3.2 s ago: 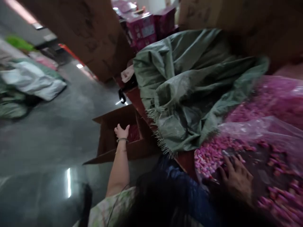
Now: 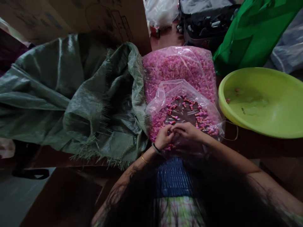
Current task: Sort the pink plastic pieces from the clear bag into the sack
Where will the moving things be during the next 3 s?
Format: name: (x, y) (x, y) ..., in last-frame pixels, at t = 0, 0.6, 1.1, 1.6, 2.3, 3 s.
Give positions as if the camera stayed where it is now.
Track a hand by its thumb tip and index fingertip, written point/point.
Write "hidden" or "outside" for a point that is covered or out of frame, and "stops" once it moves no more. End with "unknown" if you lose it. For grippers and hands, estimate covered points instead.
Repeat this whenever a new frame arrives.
small clear plastic container: (169, 132) (173, 127) (171, 127) (167, 134) (173, 126) (170, 127)
left hand: (175, 131)/(174, 132) (172, 123)/(173, 127) (175, 128)/(176, 128) (175, 137)/(175, 135) (168, 120)/(170, 121) (177, 130)/(175, 127)
right hand: (175, 131)/(171, 131) (177, 121)/(176, 124) (178, 123)/(176, 120) (178, 137)/(172, 135) (178, 124)/(177, 120) (175, 130)/(171, 121)

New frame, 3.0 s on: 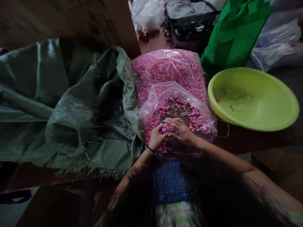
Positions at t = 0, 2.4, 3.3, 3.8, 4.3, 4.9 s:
small clear plastic container: hidden hidden (158, 129) (162, 136) (164, 127) (161, 131)
left hand: (172, 132)/(170, 129) (120, 108)/(119, 105) (165, 135)/(162, 122) (168, 138)/(167, 135) (168, 131)/(165, 122) (168, 135)/(162, 118)
right hand: (170, 133)/(165, 124) (172, 131)/(171, 131) (166, 135)/(163, 125) (172, 140)/(165, 135) (174, 126)/(172, 124) (167, 134)/(161, 129)

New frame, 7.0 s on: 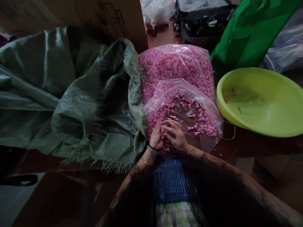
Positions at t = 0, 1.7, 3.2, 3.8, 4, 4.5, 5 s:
small clear plastic container: hidden hidden hidden (105, 117) (127, 124) (153, 127) (153, 126)
left hand: (162, 122)/(165, 124) (17, 213)/(17, 218) (129, 113)/(129, 110) (112, 114)/(110, 113) (129, 120)/(132, 118) (154, 130)/(153, 118) (155, 124)/(154, 122)

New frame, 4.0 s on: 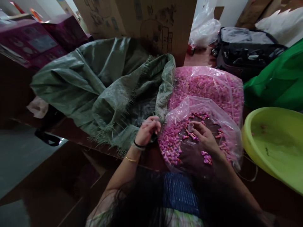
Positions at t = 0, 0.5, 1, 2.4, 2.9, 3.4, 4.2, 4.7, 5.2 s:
small clear plastic container: (152, 124) (173, 135) (173, 134) hidden hidden hidden hidden hidden hidden
small clear plastic container: hidden hidden hidden (135, 119) (180, 137) (186, 139) (191, 141) (189, 141) (188, 141)
left hand: (155, 121)/(158, 120) (174, 138)/(175, 126) (177, 132)/(174, 130) (141, 119)/(137, 116) (178, 137)/(183, 134) (197, 148)/(193, 140) (200, 150)/(197, 140) (199, 149)/(196, 143) (192, 149)/(191, 145)
right hand: (192, 129)/(189, 123) (179, 136)/(178, 131) (184, 136)/(180, 129) (193, 138)/(194, 134) (198, 136)/(198, 133) (195, 145)/(193, 140) (201, 147)/(196, 145) (196, 145)/(192, 140) (198, 153)/(191, 145)

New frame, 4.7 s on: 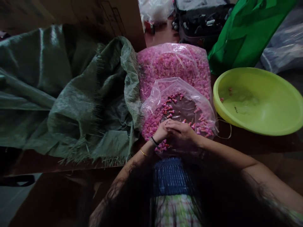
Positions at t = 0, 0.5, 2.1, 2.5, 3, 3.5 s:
small clear plastic container: (168, 127) (167, 128) (167, 127) (140, 125) (154, 124) (163, 122)
left hand: (178, 131)/(175, 126) (173, 133)/(171, 130) (172, 132)/(171, 129) (144, 124)/(144, 121) (159, 119)/(156, 116) (164, 118)/(163, 115)
right hand: (172, 129)/(168, 125) (177, 135)/(170, 130) (178, 127)/(167, 126) (181, 125)/(176, 123) (157, 129)/(155, 129) (166, 120)/(164, 115)

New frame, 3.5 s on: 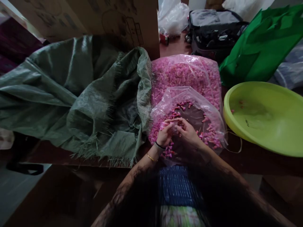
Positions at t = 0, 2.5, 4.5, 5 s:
right hand: (176, 126)/(173, 121) (176, 135)/(172, 134) (178, 135)/(176, 130) (181, 138)/(176, 134)

